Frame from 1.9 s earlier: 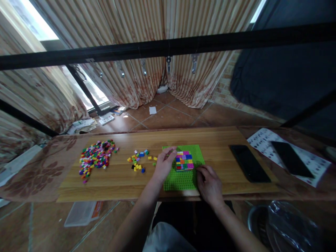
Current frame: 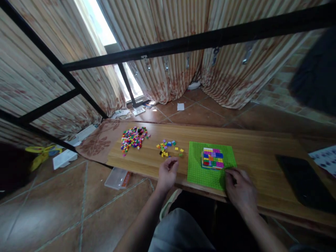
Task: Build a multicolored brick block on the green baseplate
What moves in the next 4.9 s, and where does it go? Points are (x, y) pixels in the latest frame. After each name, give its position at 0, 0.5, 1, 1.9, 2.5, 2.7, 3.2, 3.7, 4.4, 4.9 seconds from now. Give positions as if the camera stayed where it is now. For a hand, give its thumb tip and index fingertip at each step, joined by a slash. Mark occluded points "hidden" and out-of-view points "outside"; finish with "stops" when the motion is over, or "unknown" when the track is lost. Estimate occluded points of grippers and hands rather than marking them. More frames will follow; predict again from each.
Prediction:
left hand: (179, 162)/(179, 161) (161, 158)/(162, 153) (163, 154)/(164, 152) (170, 146)/(168, 144) (207, 157)/(207, 152) (208, 156)/(209, 153) (205, 154)/(210, 152) (205, 153)/(204, 152) (207, 153)/(207, 152) (208, 153)/(207, 154)

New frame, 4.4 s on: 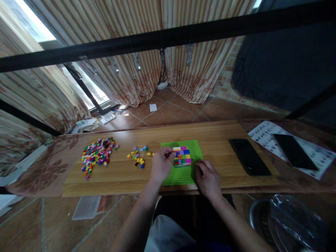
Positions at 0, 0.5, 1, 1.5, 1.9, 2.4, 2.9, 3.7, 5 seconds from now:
left hand: (175, 154)/(175, 154) (176, 154)/(176, 155) (176, 154)/(174, 152) (172, 154)/(172, 152) (180, 148)/(179, 144) (179, 149)/(178, 145) (139, 167)/(137, 162) (139, 167)/(141, 164) (138, 164)/(140, 158)

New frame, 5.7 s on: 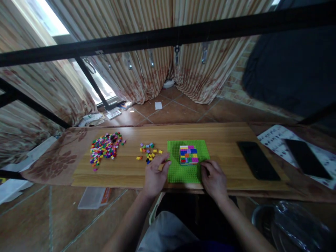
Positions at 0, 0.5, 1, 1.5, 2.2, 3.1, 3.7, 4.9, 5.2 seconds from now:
left hand: (169, 163)/(170, 156) (180, 157)/(179, 150) (179, 155)/(180, 149) (181, 153)/(180, 150) (182, 153)/(181, 149) (178, 152)/(177, 149) (144, 168)/(144, 163) (151, 163)/(148, 159) (158, 161)/(160, 156)

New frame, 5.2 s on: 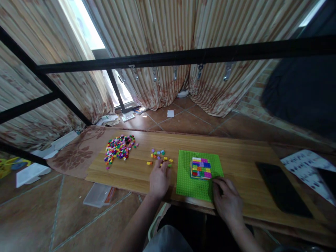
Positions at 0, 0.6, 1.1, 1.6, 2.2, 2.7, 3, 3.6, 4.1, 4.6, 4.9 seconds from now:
lime green brick: (170, 165) hidden hidden (194, 166) stops
yellow brick: (171, 160) (171, 160) (171, 160) (171, 160) (171, 160) (171, 160) (171, 160) (171, 160) (171, 160) (171, 160) (177, 166)
left hand: (168, 169)/(171, 164) (188, 170)/(192, 171) (194, 170)/(198, 170) (194, 168)/(195, 166) (198, 167)/(193, 162) (198, 168)/(193, 162) (196, 172)/(192, 168) (196, 172)/(192, 168) (156, 169)/(156, 167) (142, 151)/(146, 148) (142, 149)/(145, 149)
right hand: (215, 184)/(212, 181) (216, 184)/(211, 179) (216, 183)/(210, 179) (216, 184)/(211, 180) (216, 184)/(211, 180) (216, 184)/(211, 180) (216, 184)/(211, 180) (216, 184)/(211, 180) (218, 184)/(214, 182) (175, 175)/(168, 167) (173, 162)/(168, 161)

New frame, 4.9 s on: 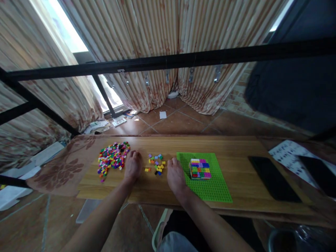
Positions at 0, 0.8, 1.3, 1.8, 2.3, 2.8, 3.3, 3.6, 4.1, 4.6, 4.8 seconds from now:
yellow brick: (177, 169) (207, 192) (211, 176) hidden hidden hidden (203, 170) (200, 169) stops
right hand: (172, 166)/(167, 166) (205, 195)/(203, 191) (211, 179)/(207, 174) (204, 180)/(196, 169) (204, 182)/(196, 171) (204, 181)/(196, 170) (204, 173)/(200, 169) (202, 171)/(198, 168) (202, 171)/(197, 168) (204, 170)/(198, 168) (205, 172)/(198, 169)

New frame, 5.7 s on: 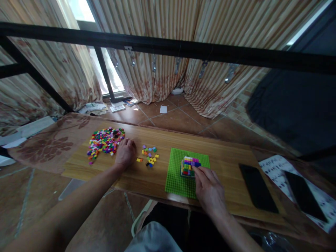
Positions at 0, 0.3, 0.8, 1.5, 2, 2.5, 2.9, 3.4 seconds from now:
yellow brick: (157, 156) (157, 156) (157, 156) (158, 168) (184, 181) (197, 168) (192, 167) (193, 167)
right hand: (197, 175)/(192, 167) (173, 202)/(166, 195) (160, 168)/(156, 165) (158, 169)/(156, 171) (184, 185)/(182, 179) (199, 172)/(196, 166) (196, 170)/(193, 165) (198, 172)/(198, 168)

